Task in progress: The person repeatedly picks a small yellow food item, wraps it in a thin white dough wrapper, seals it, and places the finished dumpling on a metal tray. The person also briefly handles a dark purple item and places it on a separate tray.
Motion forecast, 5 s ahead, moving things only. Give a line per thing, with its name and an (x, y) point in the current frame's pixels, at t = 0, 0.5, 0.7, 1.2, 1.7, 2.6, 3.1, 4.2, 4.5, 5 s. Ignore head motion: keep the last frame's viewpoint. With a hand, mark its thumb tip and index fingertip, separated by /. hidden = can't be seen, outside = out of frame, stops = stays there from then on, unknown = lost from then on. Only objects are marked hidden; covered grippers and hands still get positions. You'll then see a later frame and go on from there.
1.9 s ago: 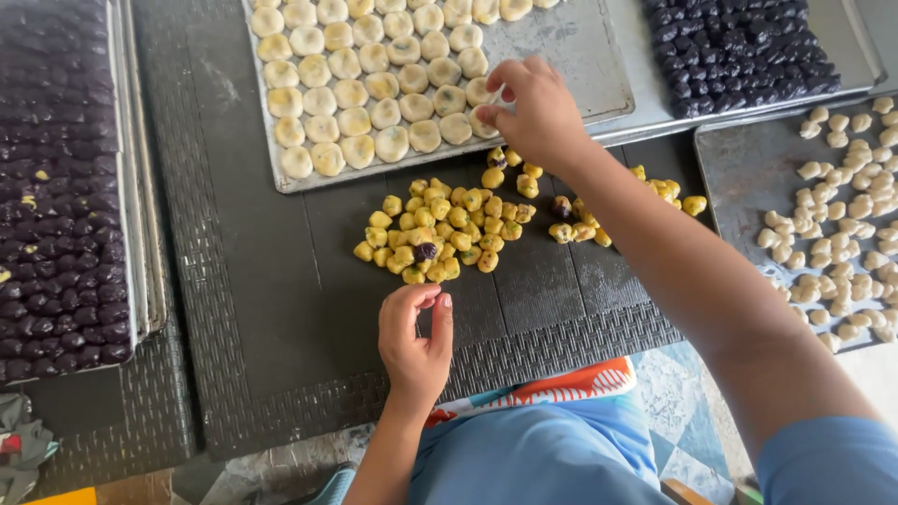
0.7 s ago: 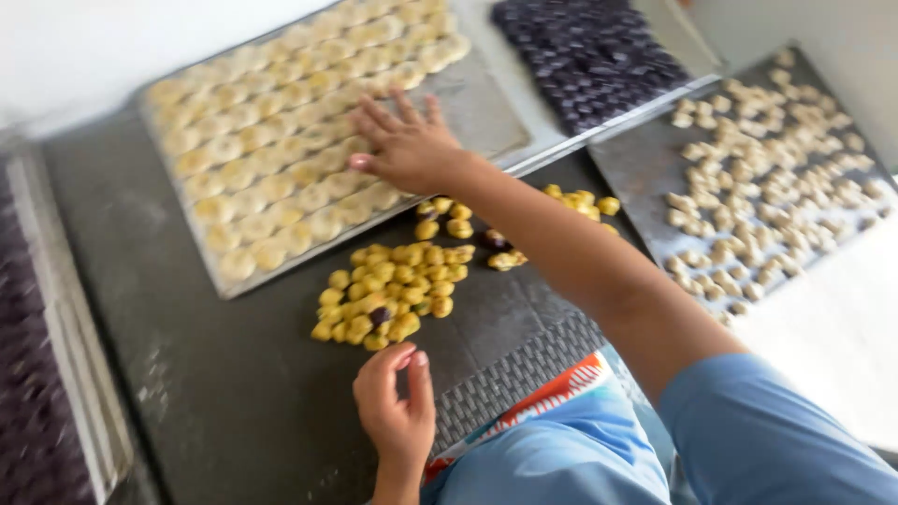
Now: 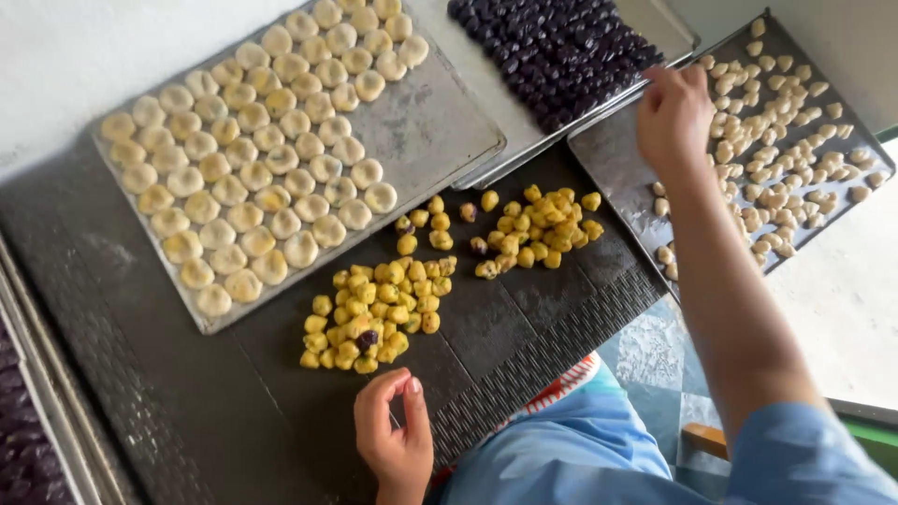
white dough wrapper: hidden hidden (526, 352) (534, 365) (521, 364) (508, 375) (492, 364) (494, 368) (511, 372) (376, 123)
yellow filling ball: hidden hidden hidden (581, 200) (508, 351) hidden hidden hidden hidden hidden
left hand: (411, 383)/(406, 375) (517, 386)/(498, 334) (533, 394)/(505, 333) (530, 377)/(508, 347) (490, 344)/(490, 342) (513, 373)/(493, 357) (509, 375)/(491, 364) (468, 355)/(461, 339) (508, 358)/(498, 354) (399, 391)/(370, 386)
right hand: (659, 95)/(645, 74) (504, 374)/(499, 342) (523, 391)/(511, 340) (604, 212)/(578, 198) (514, 365)/(514, 356) (506, 358)/(499, 347) (501, 347)/(494, 344) (479, 365)/(464, 320) (525, 340)/(505, 326) (372, 121)/(364, 90)

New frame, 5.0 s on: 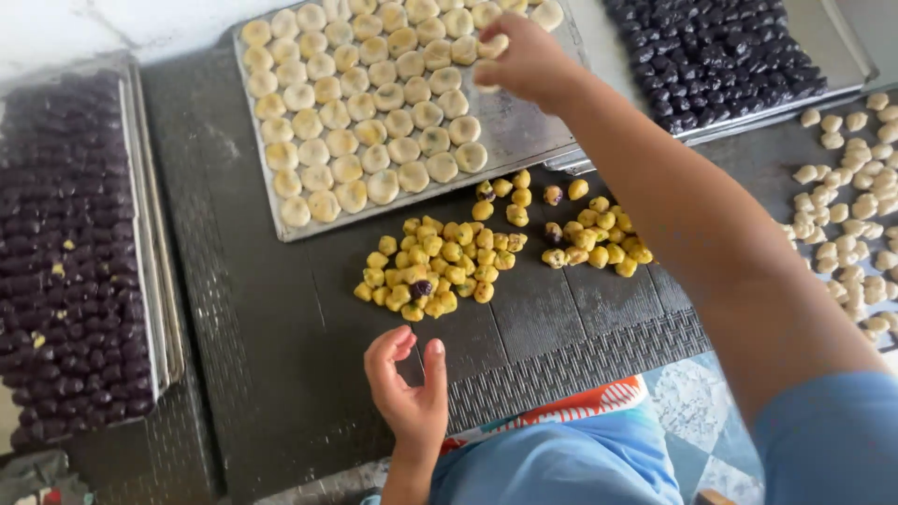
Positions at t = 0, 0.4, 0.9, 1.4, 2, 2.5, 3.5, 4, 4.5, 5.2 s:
white dough wrapper: (488, 76) (468, 74) (481, 96) stops
white dough wrapper: hidden hidden hidden (661, 286) (566, 327) (562, 320) (576, 339) (573, 334) (554, 324) (547, 324)
yellow filling ball: hidden hidden (687, 250) (687, 250) (687, 250) (693, 258) (569, 333) hidden hidden hidden
left hand: (433, 345)/(407, 331) (446, 345)/(424, 326) (440, 347)/(422, 330) (487, 348)/(480, 336) (573, 373)/(555, 312) (550, 319)/(540, 296) (562, 341)/(562, 323) (565, 337)/(558, 321) (542, 321)/(552, 292) (531, 320)/(524, 304)
right hand: (480, 78)/(481, 46) (473, 67)/(467, 62) (756, 194)/(741, 188) (647, 294)/(652, 271) (556, 350)/(555, 304) (693, 265)/(691, 244) (568, 345)/(563, 326) (566, 354)/(552, 329) (562, 317)/(554, 307) (535, 331)/(541, 284)

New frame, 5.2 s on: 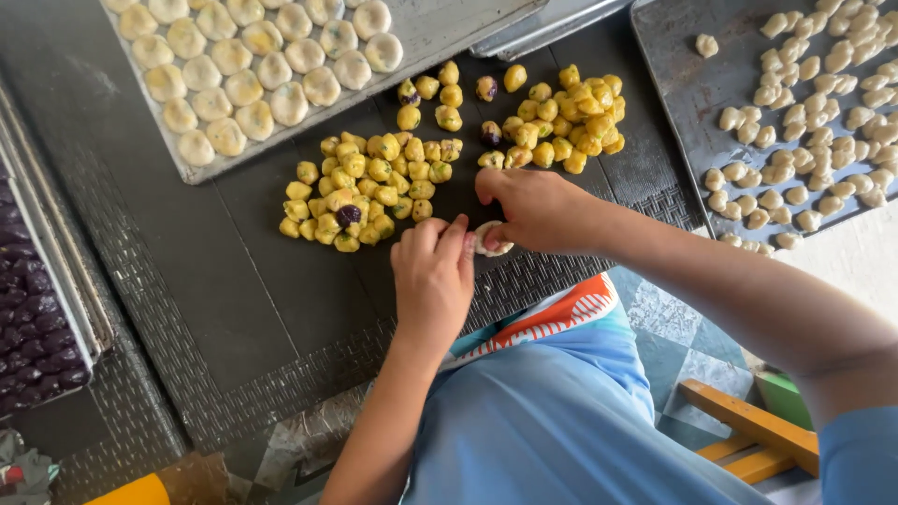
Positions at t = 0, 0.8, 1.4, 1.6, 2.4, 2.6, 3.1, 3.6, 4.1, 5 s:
white dough wrapper: (491, 238) outside stops
white dough wrapper: (707, 46) (707, 46) (707, 46) (661, 92) (486, 261) (483, 257) stops
yellow filling ball: hidden hidden hidden hidden hidden hidden hidden (387, 184) (523, 236) hidden
dark purple filling ball: (348, 216) (348, 216) (348, 216) (348, 216) (348, 216) (348, 216) (348, 216) (348, 216) (332, 246) (306, 299)
left hand: (474, 236)/(466, 221) (409, 262)/(390, 247) (414, 265)/(394, 248) (424, 259)/(413, 245) (495, 304)/(481, 246) (499, 305)/(478, 256) (479, 294)/(462, 281) (476, 295)/(465, 264) (364, 253)/(365, 235) (245, 289)/(308, 300)
right hand: (483, 248)/(487, 197) outside outside (683, 28)/(717, 19) (497, 290)/(483, 251) (471, 232)/(463, 210) (345, 242)/(333, 204) (384, 202)/(374, 172) (506, 252)/(508, 226) (528, 210)/(518, 235)

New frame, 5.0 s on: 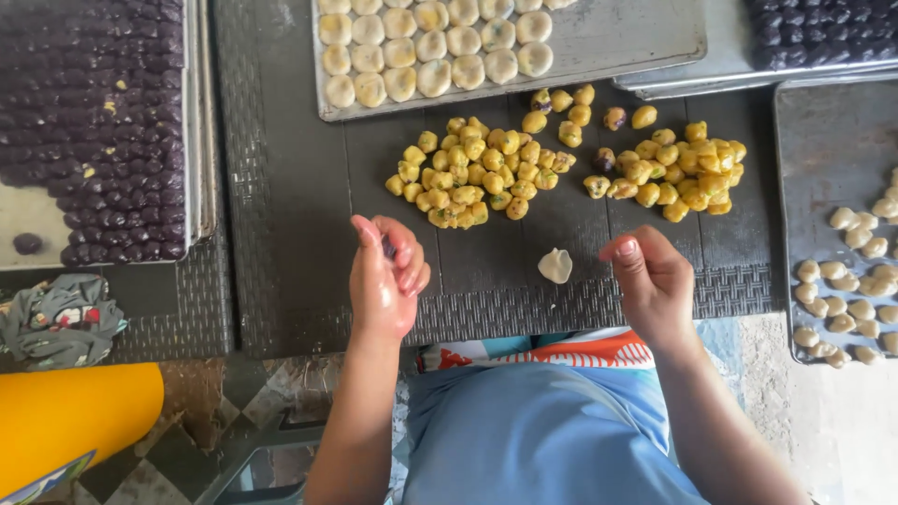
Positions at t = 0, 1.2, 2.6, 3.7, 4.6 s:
white dough wrapper: (556, 265) (562, 278) (568, 263) (615, 277) (578, 19)
dark purple filling ball: (389, 248) (377, 209) stops
left hand: (351, 219)/(398, 248) (551, 282)/(558, 268) (567, 262)/(569, 251) (639, 301)/(620, 276) (402, 253)/(383, 243)
right hand: (627, 233)/(604, 255) (553, 282)/(562, 267) (576, 262)/(575, 246) (632, 260)/(607, 250) (579, 13)/outside

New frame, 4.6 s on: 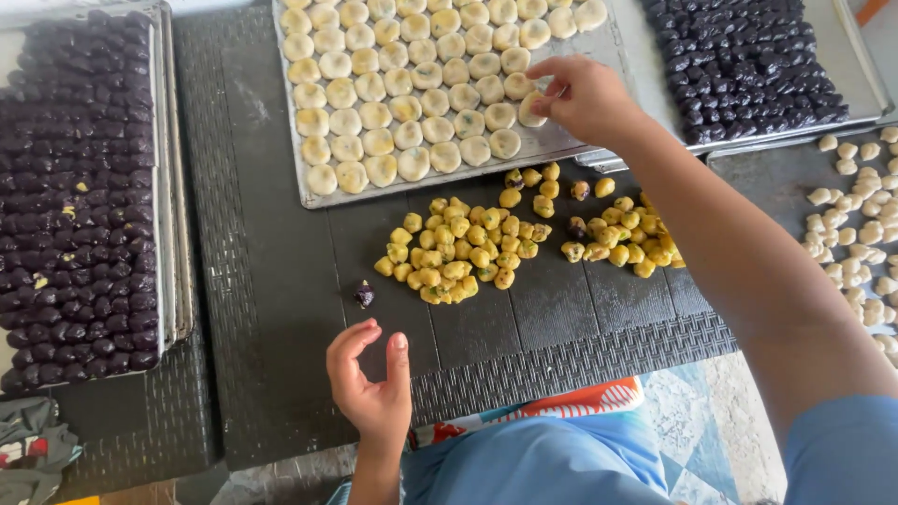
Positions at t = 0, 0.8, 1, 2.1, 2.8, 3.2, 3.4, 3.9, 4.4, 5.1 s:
white dough wrapper: hidden hidden hidden (574, 314) (566, 321) (558, 317) (561, 313) (562, 332) (579, 319) (561, 312)
yellow filling ball: hidden hidden hidden hidden hidden (580, 303) (553, 322) hidden hidden hidden
left hand: (397, 338)/(377, 331) (398, 343)/(388, 338) (402, 341)/(397, 337) (548, 327)/(559, 304) (570, 370)/(562, 319) (549, 316)/(548, 304) (542, 308)/(540, 306) (549, 331)/(555, 318) (579, 318)/(571, 301) (553, 314)/(551, 300)
right hand: (534, 105)/(527, 79) (568, 133)/(556, 113) (579, 222)/(573, 214) (560, 310)/(562, 295) (605, 238)/(601, 223) (572, 322)/(581, 293) (554, 332)/(559, 318) (554, 333)/(556, 323) (572, 309)/(565, 305) (575, 325)/(558, 305)

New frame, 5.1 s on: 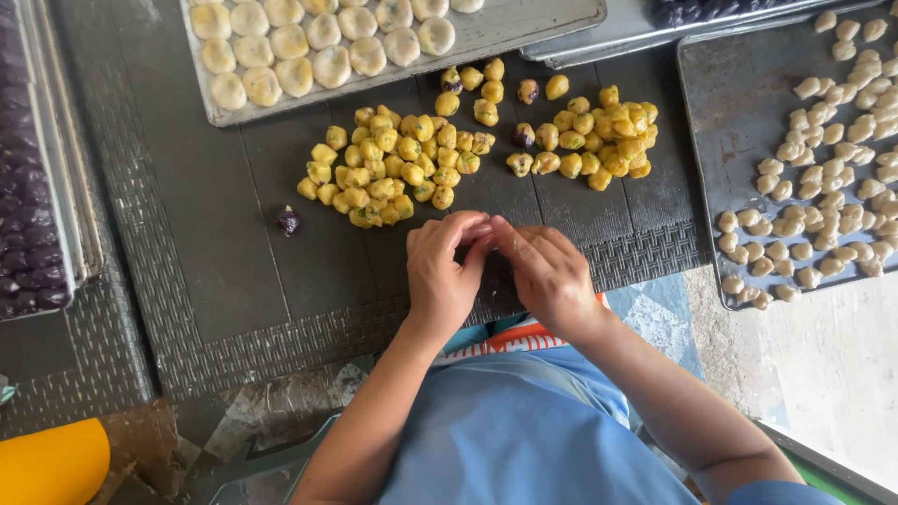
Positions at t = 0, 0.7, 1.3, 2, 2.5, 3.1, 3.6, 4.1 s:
white dough wrapper: (492, 233) (489, 246) (524, 239) (471, 32) (465, 39) (469, 39) stops
left hand: (494, 238)/(489, 222) (494, 257)/(481, 223) (547, 260)/(534, 228) (439, 251)/(434, 245) (442, 254)/(443, 250) (443, 256)/(448, 251) (453, 256)/(453, 249) (455, 254)/(451, 247)
right hand: (511, 247)/(490, 226) (486, 251)/(484, 206) (542, 218)/(517, 209) (462, 33)/(481, 0) (418, 46)/outside (372, 14)/outside (664, 5)/(667, 9) (761, 166)/(763, 163)

